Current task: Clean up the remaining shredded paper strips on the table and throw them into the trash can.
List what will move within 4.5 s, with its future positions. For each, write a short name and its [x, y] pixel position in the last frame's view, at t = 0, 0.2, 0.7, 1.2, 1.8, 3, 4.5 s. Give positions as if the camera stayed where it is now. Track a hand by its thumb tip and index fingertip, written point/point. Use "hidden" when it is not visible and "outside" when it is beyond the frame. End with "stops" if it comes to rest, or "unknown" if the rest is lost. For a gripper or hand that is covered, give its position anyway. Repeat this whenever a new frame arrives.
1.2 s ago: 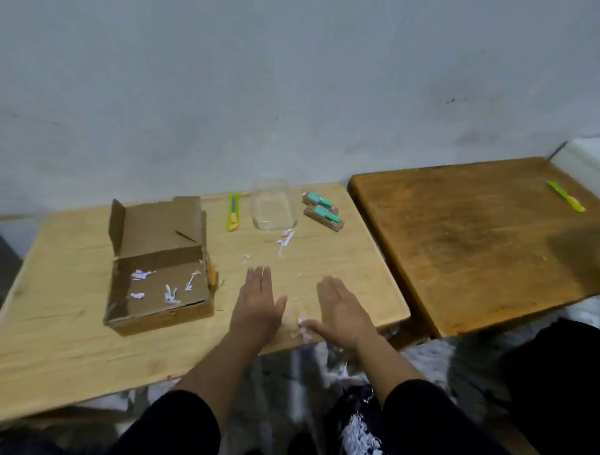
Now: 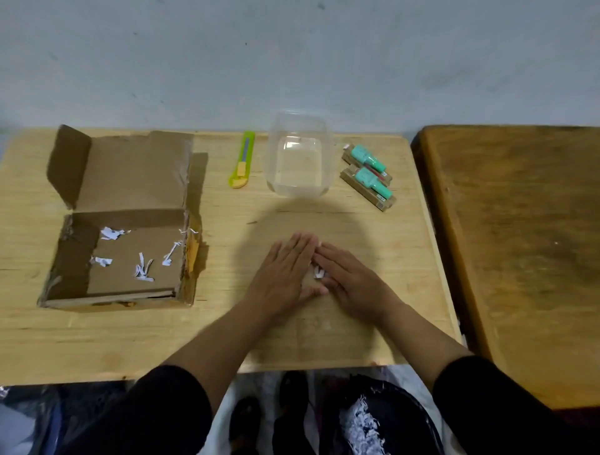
bunch of white shredded paper strips: [319, 272] [339, 306] [338, 312] [350, 323] [330, 329] hidden outside
left hand: [328, 286]/[311, 234] [355, 321]/[336, 262] [293, 258]/[280, 224] [351, 336]/[345, 280] [324, 308]/[324, 267] [296, 293]/[296, 259] [366, 347]/[362, 307]
right hand: [319, 273]/[315, 254] [336, 299]/[331, 277] [324, 337]/[353, 269] [344, 308]/[375, 270] [310, 336]/[346, 274] [342, 303]/[350, 313] [434, 405]/[426, 408]

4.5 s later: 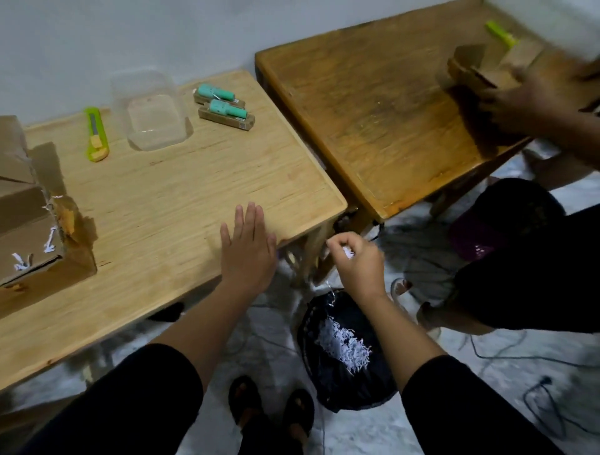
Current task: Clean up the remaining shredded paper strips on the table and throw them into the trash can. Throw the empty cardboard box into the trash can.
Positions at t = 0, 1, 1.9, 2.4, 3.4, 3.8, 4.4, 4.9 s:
open brown cardboard box: [33, 230] [33, 230] [33, 230] outside outside [137, 65] [435, 297] [398, 339]
left hand: [271, 232]/[257, 206] [268, 235]/[255, 209] outside outside outside [85, 181]/[3, 32] [376, 379]/[378, 244] [368, 377]/[373, 303]
right hand: [332, 241]/[329, 247] [345, 250]/[354, 225] outside outside/[32, 184] outside [139, 193]/[197, 63] [411, 413]/[520, 356] [377, 406]/[422, 373]

